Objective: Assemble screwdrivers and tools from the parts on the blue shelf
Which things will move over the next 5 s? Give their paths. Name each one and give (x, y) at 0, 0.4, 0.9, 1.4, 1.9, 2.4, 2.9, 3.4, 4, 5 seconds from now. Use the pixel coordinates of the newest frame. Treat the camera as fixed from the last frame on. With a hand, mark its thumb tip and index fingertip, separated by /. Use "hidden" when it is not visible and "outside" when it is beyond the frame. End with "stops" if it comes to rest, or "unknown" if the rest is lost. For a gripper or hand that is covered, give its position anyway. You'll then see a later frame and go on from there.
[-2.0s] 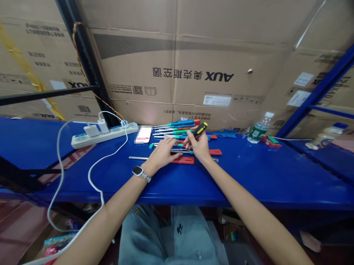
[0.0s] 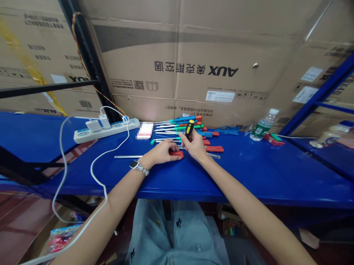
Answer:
left hand: (182, 159)/(178, 155) (187, 128)/(183, 122) (194, 122)/(196, 121) (194, 126)/(187, 125) (189, 123)/(187, 122) (187, 120)/(192, 121) (184, 119)/(189, 124) (186, 120)/(193, 123) (186, 122)/(193, 122) (180, 156)/(179, 152)
right hand: (179, 133)/(183, 135) (176, 135)/(179, 138) (180, 136)/(182, 139) (178, 137)/(184, 138) (177, 139)/(185, 139) (179, 136)/(183, 139) (180, 136)/(178, 136) (179, 138)/(179, 137) (180, 138)/(181, 141) (174, 138)/(184, 137)

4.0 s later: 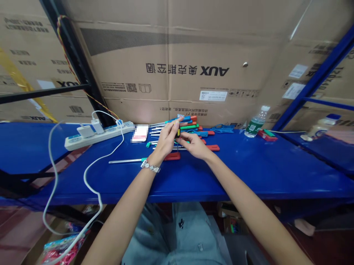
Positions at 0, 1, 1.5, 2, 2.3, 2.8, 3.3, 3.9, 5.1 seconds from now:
black and yellow screwdriver: (178, 133) (179, 133) (179, 133) (174, 135) (177, 135) (184, 131) (186, 158) (187, 162) (187, 162)
red long-neck lighter: (165, 157) (163, 156) (162, 158) (162, 159) (162, 158) (163, 158) (158, 160) (184, 125) hidden
left hand: (179, 123)/(187, 123) (176, 158)/(175, 154) (176, 159)/(177, 156) (176, 160)/(178, 156) (176, 160)/(177, 157) (177, 160)/(177, 155) (155, 165)/(159, 157) (182, 131)/(185, 124) (215, 132)/(218, 127)
right hand: (175, 139)/(175, 142) (169, 140)/(178, 138) (169, 139)/(181, 138) (169, 141)/(176, 142) (169, 142)/(180, 140) (177, 133)/(183, 136) (184, 162)/(188, 161) (191, 134)/(189, 127) (225, 131)/(223, 123)

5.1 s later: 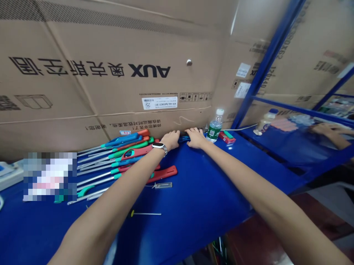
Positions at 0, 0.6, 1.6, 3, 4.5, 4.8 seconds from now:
blue lighter shell half: (184, 138) (156, 157) (88, 220) (77, 237) stops
clear lighter fuel tank with thin tube: (163, 185) (163, 185) (163, 185) (152, 193) (122, 193) (121, 194)
metal nozzle tube with wire: hidden hidden hidden (89, 182) (83, 199) (79, 203)
left hand: (177, 145)/(180, 137) (151, 161)/(153, 156) (82, 233)/(92, 204) (91, 186)/(100, 180) (87, 199)/(95, 191) (87, 203)/(93, 195)
right hand: (188, 142)/(184, 132) (165, 161)/(161, 156) (117, 169)/(111, 157) (151, 196)/(141, 194) (102, 193)/(113, 192) (99, 203)/(109, 195)

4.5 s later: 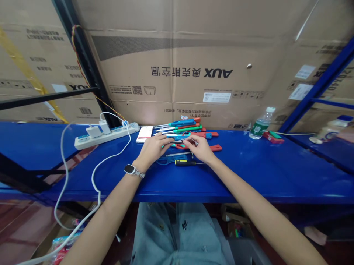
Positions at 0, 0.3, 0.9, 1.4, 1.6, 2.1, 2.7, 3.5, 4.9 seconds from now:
metal nozzle tube with wire: (169, 144) (169, 144) (171, 146) (172, 145) (171, 146) (172, 145) (171, 145) (159, 140) (161, 141)
left hand: (172, 144)/(174, 142) (173, 145)/(174, 143) (176, 147)/(175, 147) (175, 146)/(174, 148) (174, 145)/(172, 147) (176, 147)/(175, 146) (177, 147)/(177, 148) (176, 144)/(176, 147) (179, 148)/(181, 147)
right hand: (183, 140)/(185, 144) (183, 144)/(184, 145) (179, 149)/(180, 145) stops

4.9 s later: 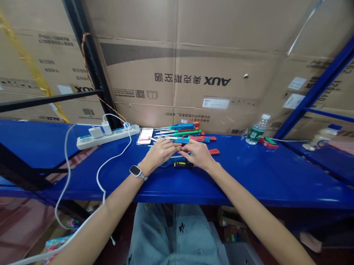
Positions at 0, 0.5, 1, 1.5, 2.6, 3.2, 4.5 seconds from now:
clear lighter fuel tank with thin tube: (190, 153) (192, 151) (190, 153) (191, 153) (190, 154) (190, 160) (183, 157)
metal nozzle tube with wire: (161, 144) (166, 148) (170, 150) (170, 149) (169, 149) (167, 147) (161, 144)
left hand: (178, 151)/(180, 150) (178, 151)/(181, 150) (177, 152)/(178, 149) (175, 150)/(179, 151) (175, 147)/(172, 150) (173, 146)/(170, 149) (170, 142)/(165, 149)
right hand: (180, 151)/(181, 152) (183, 151)/(184, 151) (180, 153)/(180, 151) (181, 152)/(182, 153) (186, 149)/(182, 149) (182, 148)/(183, 149) (172, 152)/(174, 154)

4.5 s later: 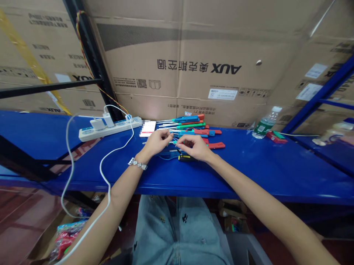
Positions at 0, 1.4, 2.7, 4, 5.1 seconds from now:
clear lighter fuel tank with thin tube: (188, 150) (190, 152) (190, 157) (190, 162) (185, 158)
metal nozzle tube with wire: (165, 137) (166, 136) (168, 136) (171, 142) (171, 138)
left hand: (174, 135)/(169, 142) (175, 132)/(171, 140) (176, 133)/(172, 137) (180, 144)/(178, 141) (184, 136)/(174, 144)
right hand: (177, 145)/(179, 147) (187, 141)/(184, 136) (178, 143)/(182, 144) (185, 128)/(190, 130) (181, 136)/(181, 135)

